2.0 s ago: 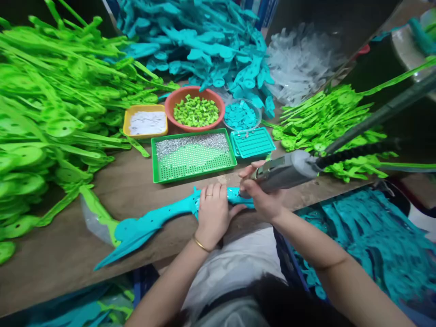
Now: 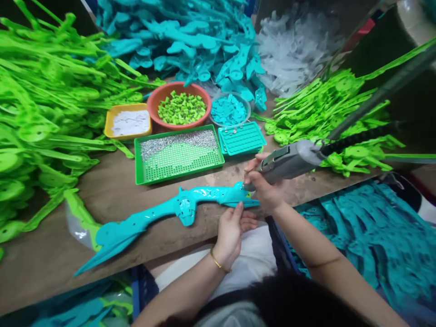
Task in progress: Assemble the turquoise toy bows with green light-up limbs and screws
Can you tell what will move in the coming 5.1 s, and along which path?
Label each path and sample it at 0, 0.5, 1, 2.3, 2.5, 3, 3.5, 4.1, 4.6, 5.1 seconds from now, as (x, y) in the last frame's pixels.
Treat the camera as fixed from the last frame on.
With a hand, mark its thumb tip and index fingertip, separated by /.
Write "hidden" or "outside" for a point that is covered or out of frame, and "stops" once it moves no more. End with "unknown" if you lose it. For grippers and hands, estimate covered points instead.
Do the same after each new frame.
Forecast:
turquoise toy bow with green limbs: (186, 203) (184, 206) (180, 211) (185, 209) (184, 209) (182, 210) (174, 216) stops
gray hanging electric screwdriver: (290, 162) (282, 139) (210, 118) (313, 201) (300, 197) (249, 124) (209, 116) (225, 113) (310, 191) (278, 180)
left hand: (246, 200)/(246, 212) (244, 203)/(246, 216) (240, 206)/(244, 219) (245, 208)/(246, 220) (244, 207)/(247, 220) (238, 208)/(240, 219) (232, 224)/(235, 233) (234, 218)/(227, 199) (242, 213)/(231, 190) (240, 211)/(230, 190)
right hand: (248, 173)/(251, 161) (237, 152)/(241, 138) (183, 126)/(190, 127) (258, 208)/(267, 193) (249, 210)/(254, 198) (213, 154)/(221, 138) (179, 126)/(186, 124) (192, 126)/(197, 125) (262, 214)/(268, 186) (239, 200)/(242, 178)

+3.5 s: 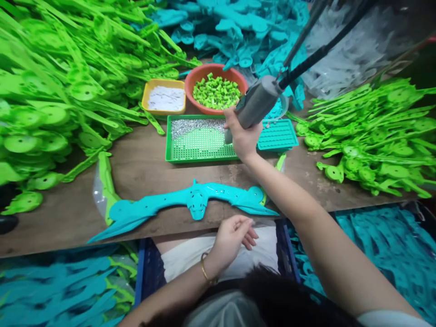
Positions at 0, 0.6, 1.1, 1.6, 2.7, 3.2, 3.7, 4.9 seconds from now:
turquoise toy bow with green limbs: (197, 197) (197, 197) (197, 197) (196, 196) (196, 196) (197, 196) (195, 198) (188, 208)
gray hanging electric screwdriver: (256, 104) (285, 102) (371, 200) (327, 182) (325, 97) (350, 155) (349, 104) (365, 142)
left hand: (255, 217)/(253, 226) (256, 212)/(252, 192) (261, 209)/(254, 183) (260, 206)/(253, 184) (265, 213)/(265, 189) (264, 212)/(265, 189) (265, 217)/(265, 193) (256, 226)/(259, 205)
right hand: (225, 109)/(228, 107) (251, 109)/(247, 109) (303, 213)/(314, 186) (277, 195)/(282, 173) (281, 108)/(277, 105) (302, 158)/(310, 151) (280, 118)/(276, 117) (322, 140)/(321, 138)

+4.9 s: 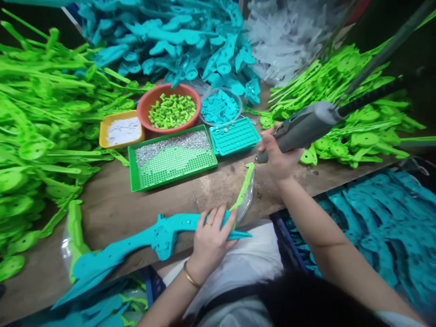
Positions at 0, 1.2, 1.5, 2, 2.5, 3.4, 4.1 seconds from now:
turquoise toy bow with green limbs: (162, 234) (159, 240) (120, 250) (165, 233) (196, 226) (142, 245) (68, 260)
gray hanging electric screwdriver: (303, 128) (223, 96) stops
left hand: (238, 233)/(235, 211) (223, 237)/(224, 222) (227, 251)/(231, 234) unknown
right hand: (264, 136)/(268, 133) (232, 190)/(233, 156) (253, 270)/(243, 247) (290, 206)/(282, 190) (136, 284)/(92, 262) (249, 187)/(249, 174) (233, 216)/(226, 213)

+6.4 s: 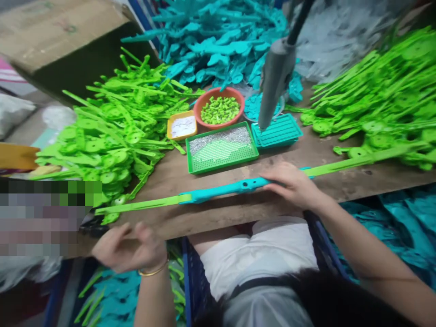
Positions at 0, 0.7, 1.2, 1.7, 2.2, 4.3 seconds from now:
turquoise toy bow with green limbs: (247, 185) (262, 187) (270, 185) (266, 186) (257, 186) (100, 250)
left hand: (151, 217)/(133, 216) (166, 212)/(157, 207) (178, 214)/(169, 206) (154, 220)/(150, 212) (146, 219)/(141, 211) (103, 258)/(84, 253)
right hand: (265, 186)/(258, 177) (213, 201)/(217, 198) (192, 208)/(196, 206) (167, 217)/(170, 212) (186, 224)/(183, 204) unknown

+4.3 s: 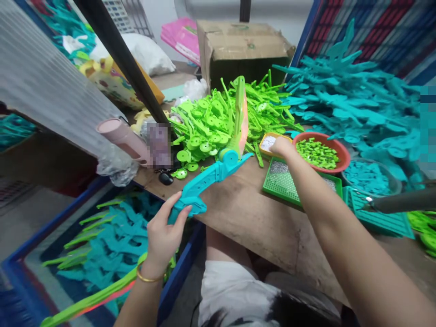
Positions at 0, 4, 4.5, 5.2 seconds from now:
turquoise toy bow with green limbs: (189, 200) (137, 273) hidden hidden
left hand: (188, 208)/(180, 194) (227, 266)/(228, 264) (301, 314)/(313, 323) (304, 317)/(311, 323)

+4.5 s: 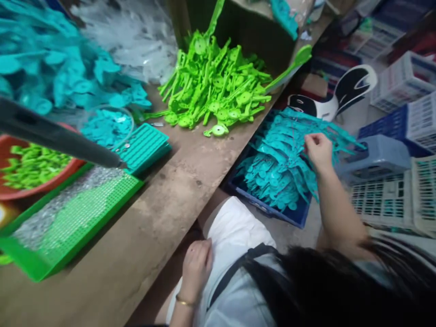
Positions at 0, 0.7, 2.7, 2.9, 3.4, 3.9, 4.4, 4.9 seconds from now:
turquoise bow half shell: hidden (296, 161) (391, 125) (414, 115) (371, 112) (367, 165) (164, 242) hidden
left hand: (208, 249)/(213, 241) (209, 248)/(214, 241) (221, 242)/(224, 237) (222, 243)/(225, 238) (223, 244)/(225, 238) (260, 247)/(259, 234) (184, 318)/(188, 288) unknown
right hand: (300, 135)/(301, 140) (297, 163)/(301, 162) (415, 120)/(400, 130) (431, 112)/(400, 122) (371, 130)/(367, 135) (355, 167)/(333, 176) (243, 191)/(239, 192) (136, 138)/(134, 140)

